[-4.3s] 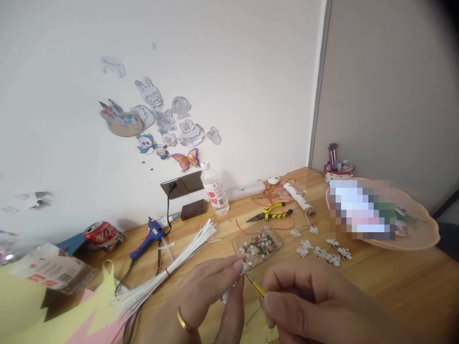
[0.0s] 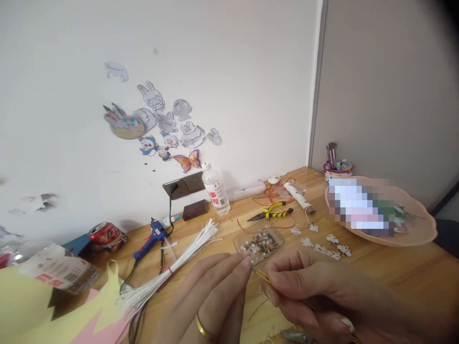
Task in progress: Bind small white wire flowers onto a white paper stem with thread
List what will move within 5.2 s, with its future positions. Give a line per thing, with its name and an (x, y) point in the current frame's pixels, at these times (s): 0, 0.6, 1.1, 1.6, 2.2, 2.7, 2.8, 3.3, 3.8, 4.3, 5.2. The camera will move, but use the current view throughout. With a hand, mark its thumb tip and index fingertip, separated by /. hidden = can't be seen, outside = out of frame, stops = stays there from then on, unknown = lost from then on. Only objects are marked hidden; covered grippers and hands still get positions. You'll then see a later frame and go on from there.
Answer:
yellow tweezers: (268, 280) (280, 287) (258, 256) (262, 249) (271, 254) (271, 257) (271, 257) (266, 256) (269, 280) (273, 294) (276, 295)
small white wire flower: hidden hidden hidden (232, 247) (237, 260) (227, 258) (227, 258) (234, 262) (227, 264) (228, 267) (229, 259)
left hand: (238, 286)/(250, 267) (233, 289)/(247, 264) (231, 254)/(245, 248) (229, 253)/(233, 235) (222, 270)/(235, 253) (223, 267)/(229, 258) (225, 265)/(229, 258) (221, 271)/(230, 261) (223, 266)/(230, 262) (224, 268)/(234, 264) (226, 264)/(234, 252)
right hand: (267, 275)/(281, 305) (260, 272)/(264, 295) (281, 262)/(262, 253) (285, 254)/(275, 253) (270, 255)/(277, 266) (271, 260)/(271, 265) (273, 261)/(272, 266) (265, 259)/(277, 271) (265, 268)/(278, 286) (271, 274)/(276, 306) (265, 268)/(266, 306)

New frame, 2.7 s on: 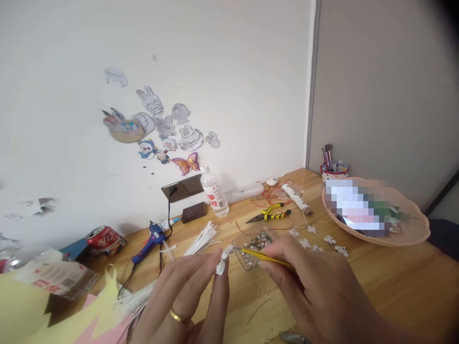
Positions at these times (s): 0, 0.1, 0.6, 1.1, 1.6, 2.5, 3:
yellow tweezers: (267, 258) (268, 258) (262, 257) (264, 280) (267, 294) (270, 295) (269, 298)
right hand: (267, 261)/(267, 266) (269, 262)/(268, 267) (261, 260)/(272, 271) (261, 269)/(273, 286) (266, 274)/(270, 305) (261, 269)/(261, 305) (256, 269)/(255, 307)

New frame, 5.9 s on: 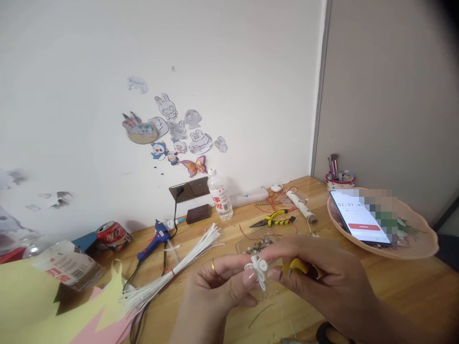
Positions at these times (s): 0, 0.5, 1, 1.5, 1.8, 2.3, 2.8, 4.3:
yellow tweezers: (298, 267) (298, 272) (297, 265) (291, 266) (296, 278) (298, 280) (290, 270) (406, 333)
small white wire flower: (257, 269) (271, 304) (261, 284) (260, 279) (262, 282) (262, 283) (259, 260) (330, 315)
right hand: (270, 267)/(264, 256) (269, 283)/(281, 289) (270, 281)/(273, 280) (266, 276)/(271, 284) (266, 280)/(269, 288) (267, 282)/(278, 296) (261, 281)/(265, 270) (379, 333)/outside

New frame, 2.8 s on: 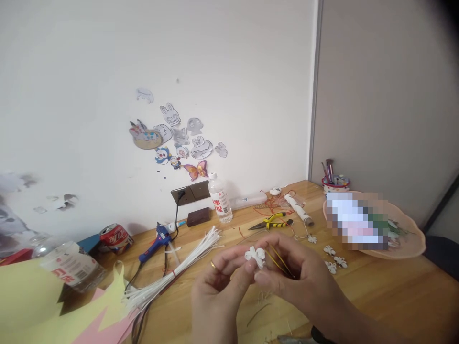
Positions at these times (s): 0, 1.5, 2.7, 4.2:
yellow tweezers: (281, 263) (380, 316) (343, 248) (324, 264)
small white wire flower: (255, 256) (319, 306) (285, 282) (284, 284)
left hand: (259, 258)/(250, 251) (360, 342)/(338, 320) (273, 276)/(274, 282) (286, 283)/(282, 285)
right hand: (256, 272)/(259, 263) (357, 315)/(365, 343) (327, 241)/(340, 257) (317, 263)/(324, 279)

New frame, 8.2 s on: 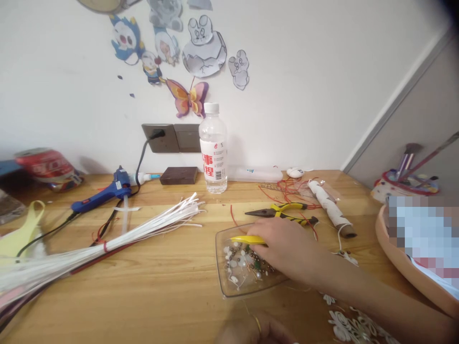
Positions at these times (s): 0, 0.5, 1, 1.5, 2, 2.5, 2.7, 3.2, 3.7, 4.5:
yellow tweezers: (250, 240) (248, 243) (295, 259) hidden hidden hidden hidden hidden hidden outside
right hand: (259, 243)/(260, 250) (258, 247)/(257, 252) (287, 273)/(282, 277) unknown

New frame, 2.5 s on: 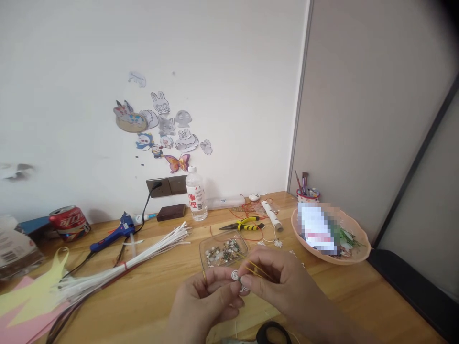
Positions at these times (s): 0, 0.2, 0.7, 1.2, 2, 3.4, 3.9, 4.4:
yellow tweezers: (261, 271) (263, 256) (268, 250) (267, 261) (263, 258) (248, 273) (245, 270) (259, 272)
small white wire flower: (240, 282) (240, 277) (238, 274) (240, 279) (239, 293) stops
small green bead: (239, 278) (239, 278) (237, 276) (240, 281) (235, 331) (226, 265) (224, 262) (227, 266)
left hand: (247, 281)/(242, 280) (244, 277)/(239, 277) (242, 278)/(237, 276) (244, 281)/(241, 279) (240, 294)/(237, 287) (226, 268)/(225, 261) (224, 267)/(223, 261) (228, 269)/(225, 264)
right hand: (244, 277)/(241, 283) (250, 261)/(247, 267) (255, 259)/(252, 265) (252, 266)/(248, 264) (253, 263)/(249, 267) (250, 278)/(247, 290) (249, 272)/(250, 288) (249, 273)/(249, 276)

